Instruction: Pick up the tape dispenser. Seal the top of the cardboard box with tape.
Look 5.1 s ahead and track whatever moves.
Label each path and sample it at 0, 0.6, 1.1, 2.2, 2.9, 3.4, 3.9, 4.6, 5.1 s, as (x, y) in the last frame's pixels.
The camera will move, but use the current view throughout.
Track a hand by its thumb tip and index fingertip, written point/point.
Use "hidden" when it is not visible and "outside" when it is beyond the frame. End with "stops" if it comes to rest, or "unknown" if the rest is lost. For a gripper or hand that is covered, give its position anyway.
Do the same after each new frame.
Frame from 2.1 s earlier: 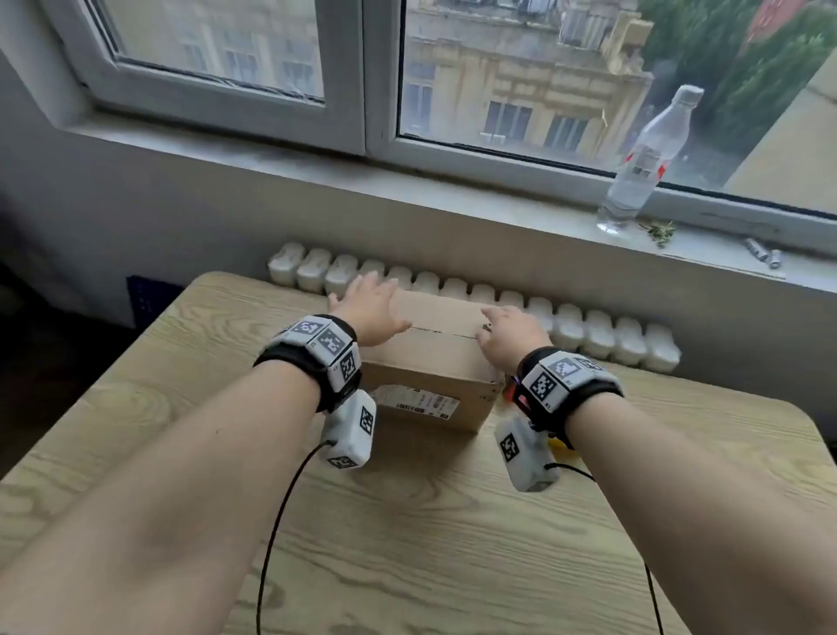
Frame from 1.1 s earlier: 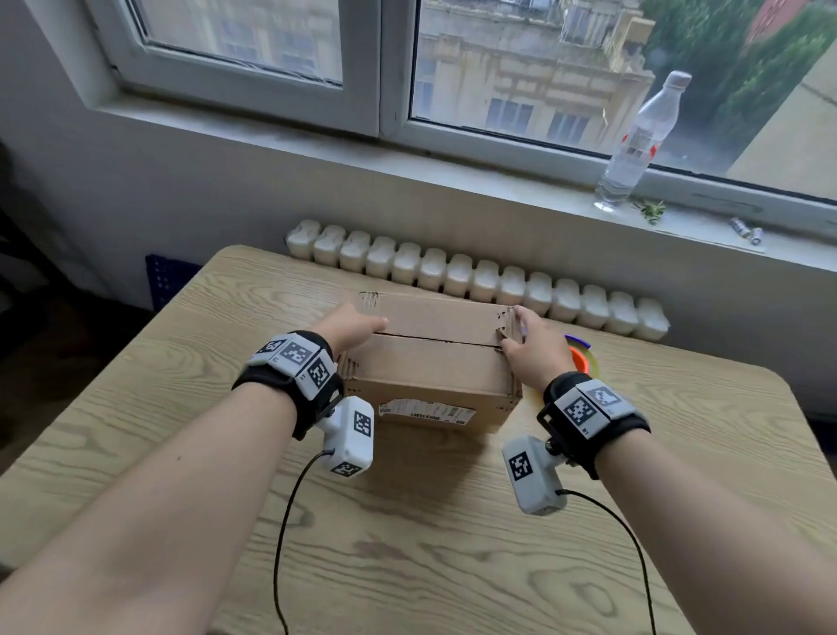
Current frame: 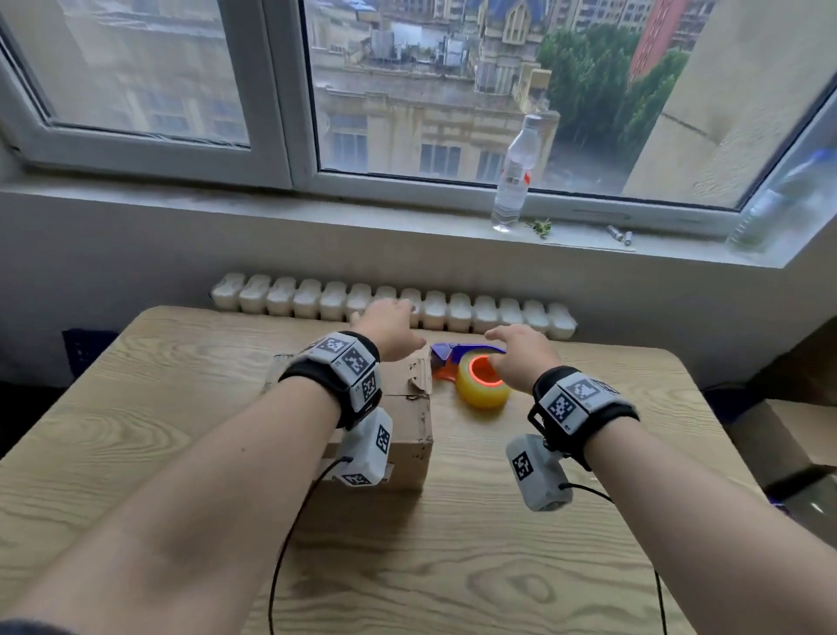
blue and orange tape dispenser: (476, 374) (476, 374) (486, 372) (526, 350) (481, 351) (430, 339) (319, 344) (337, 373) (339, 377)
left hand: (423, 336)/(410, 306) (486, 341)/(482, 323) (473, 361)/(464, 343) (470, 291)/(469, 326) (423, 304)/(428, 322) (366, 308)/(366, 311) (252, 337)/(247, 343) (240, 373)/(228, 387) (246, 389)/(247, 400)
right hand: (496, 354)/(484, 333) (514, 348)/(505, 335) (500, 361)/(494, 349) (555, 360)/(552, 333) (499, 370)/(503, 326) (457, 349)/(455, 321) (354, 350)/(333, 311) (349, 376)/(327, 333) (349, 382)/(327, 340)

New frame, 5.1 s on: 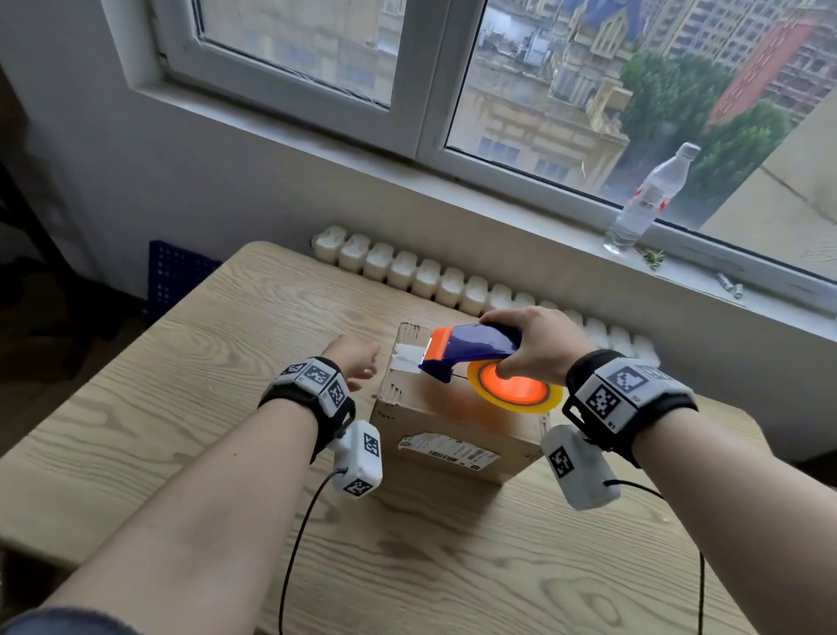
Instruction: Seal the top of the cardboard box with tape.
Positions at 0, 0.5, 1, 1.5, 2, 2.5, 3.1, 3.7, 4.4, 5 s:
blue and orange tape dispenser: (498, 364) (494, 370) (497, 368) (501, 367) (564, 381) (547, 382) (552, 378) (582, 385) (599, 400) (597, 398)
left hand: (372, 348)/(378, 360) (384, 371)/(378, 384) (417, 393)/(423, 330) (447, 407)/(427, 324) (450, 407)/(429, 326) (445, 366)/(428, 326) (470, 371)/(476, 339) (471, 369)/(473, 338) (487, 376)/(481, 337) (545, 429)/(524, 352)
right hand: (499, 371)/(476, 323) (495, 370)/(475, 323) (499, 370)/(482, 326) (509, 374)/(487, 325) (586, 398)/(548, 337) (568, 383)/(525, 336) (559, 386)/(532, 335) (611, 399)/(568, 340) (628, 414)/(583, 359) (627, 417)/(587, 360)

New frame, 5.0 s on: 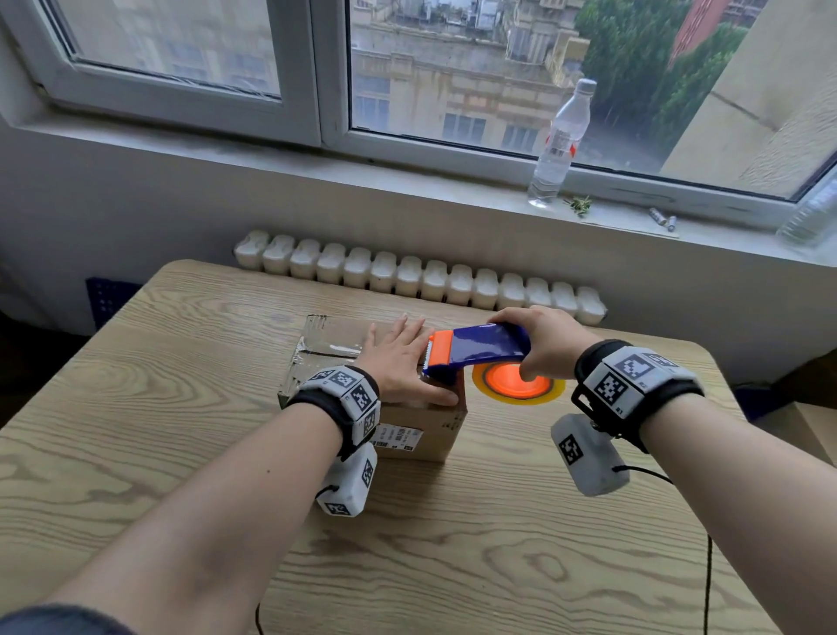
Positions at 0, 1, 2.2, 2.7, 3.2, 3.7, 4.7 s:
blue and orange tape dispenser: (500, 360) (551, 358) (608, 372) (565, 378) (524, 374) (525, 382) (533, 407)
left hand: (454, 401)/(434, 325) (480, 383)/(455, 317) (484, 398)/(481, 340) (482, 371)/(483, 331) (478, 369)/(475, 320) (473, 366)/(476, 321) (471, 365)/(478, 321)
right hand: (528, 374)/(488, 322) (583, 372)/(546, 320) (646, 388)/(607, 337) (591, 370)/(560, 354) (539, 365)/(517, 350) (537, 366)/(519, 356) (547, 377)/(542, 375)

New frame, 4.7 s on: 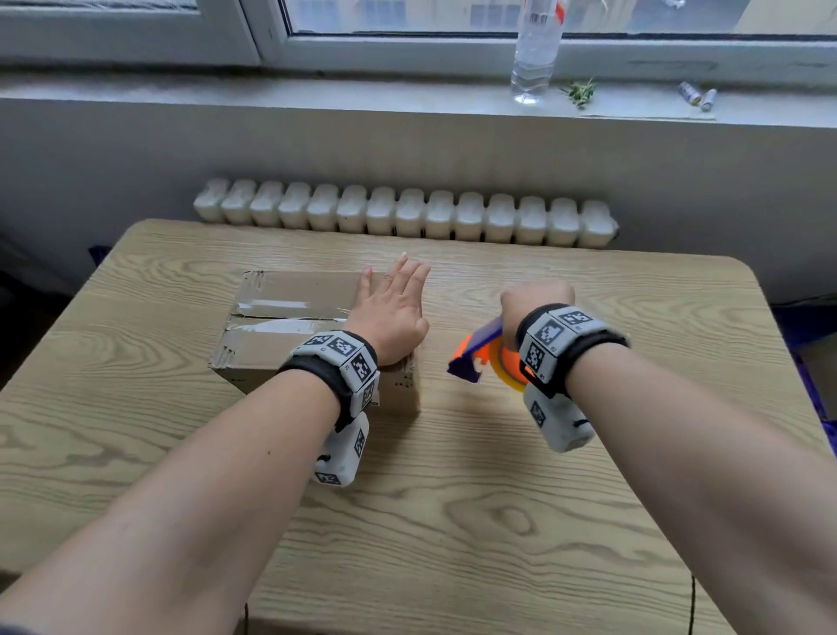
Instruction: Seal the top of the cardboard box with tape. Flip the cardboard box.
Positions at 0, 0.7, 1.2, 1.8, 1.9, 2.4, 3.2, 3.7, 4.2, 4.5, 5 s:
cardboard box: (320, 339) (320, 339) (320, 339) (320, 339) (323, 341) (322, 333) (289, 310) (295, 303) (307, 291) stops
blue and orange tape dispenser: (498, 354) (496, 383) stops
left hand: (418, 313)/(428, 259) (395, 298)/(374, 249) (301, 310)/(254, 256) (293, 324)/(257, 263) (292, 324)/(254, 263) (270, 314)/(241, 269) (240, 290)/(238, 291) (278, 330)/(265, 287) (304, 280)/(274, 224) (396, 267)/(396, 222) (465, 325)/(474, 288)
right hand: (513, 319)/(511, 316) (496, 324)/(495, 304) (322, 312)/(384, 244) (323, 324)/(394, 255) (341, 326)/(400, 252) (391, 315)/(396, 295) (321, 300)/(350, 241) (294, 331)/(337, 258) (347, 288)/(361, 246) (448, 281)/(454, 256) (520, 328)/(511, 307)

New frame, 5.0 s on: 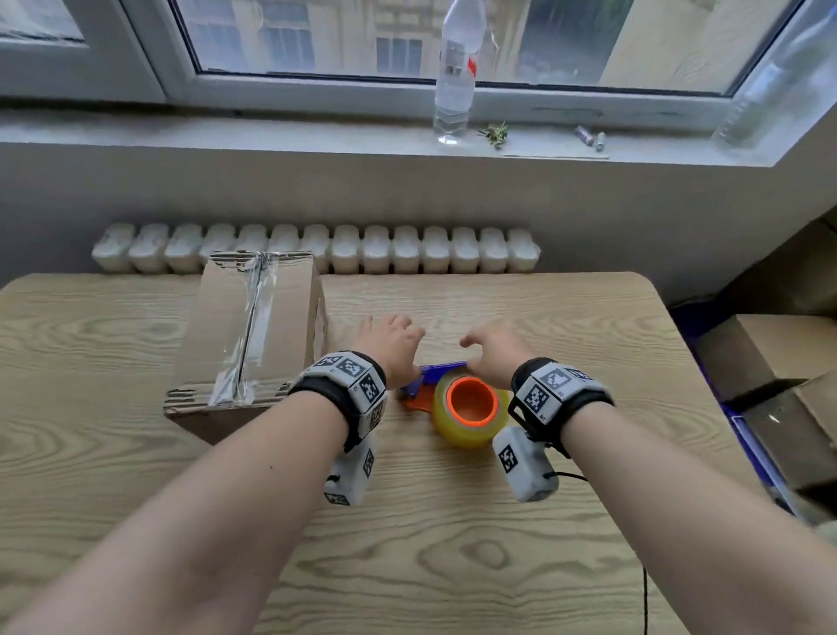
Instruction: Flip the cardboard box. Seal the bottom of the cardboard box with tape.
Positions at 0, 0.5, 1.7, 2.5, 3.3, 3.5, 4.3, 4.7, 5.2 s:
blue and orange tape dispenser: (462, 402) (457, 405) (434, 330) (337, 327) (270, 370) (246, 387) stops
left hand: (420, 365)/(423, 326) (433, 381)/(420, 372) (358, 308)/(368, 319) (242, 299)/(238, 312) (118, 371)/(102, 392) (120, 382)/(116, 399) (158, 387)/(162, 411) (179, 394)/(175, 412) (190, 373)/(190, 396)
right hand: (472, 361)/(460, 341) (465, 381)/(450, 374) (457, 336)/(444, 294) (346, 353)/(323, 287) (267, 391)/(212, 309) (216, 403)/(175, 328) (220, 402)/(175, 357) (218, 392)/(177, 357) (215, 390)/(177, 353)

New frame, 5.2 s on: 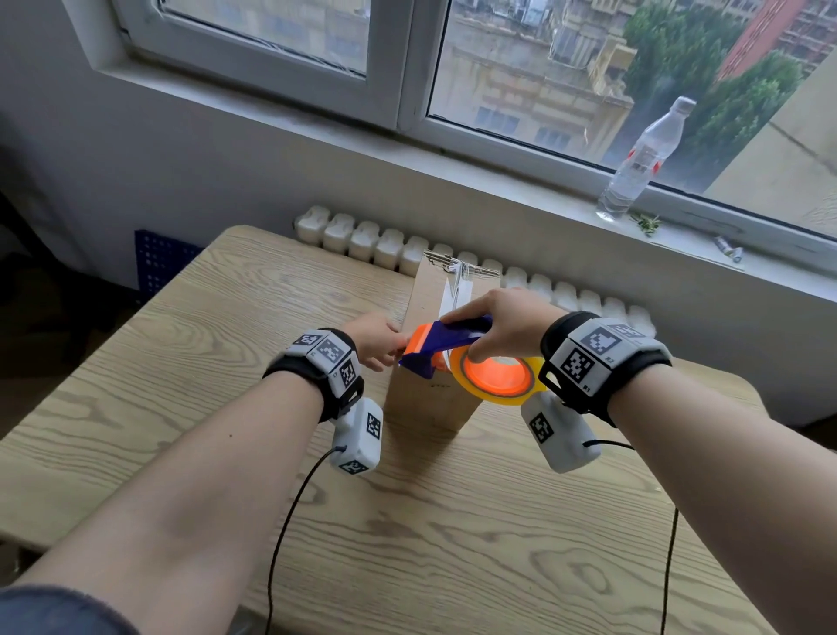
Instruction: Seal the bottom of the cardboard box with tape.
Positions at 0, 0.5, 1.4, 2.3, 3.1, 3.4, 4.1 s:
blue and orange tape dispenser: (479, 359) (482, 353) (514, 362) (543, 366) (552, 370) (593, 374) (583, 384)
left hand: (417, 334)/(411, 351) (414, 340)/(423, 309) (420, 357)/(427, 316) (454, 365)/(430, 307) (467, 358)/(440, 306) (466, 361)/(440, 306) (511, 346)/(505, 313)
right hand: (470, 349)/(438, 315) (481, 346)/(454, 305) (530, 375)/(479, 325) (575, 369)/(505, 332) (587, 380)/(529, 332) (628, 377)/(561, 337) (613, 394)/(557, 339)

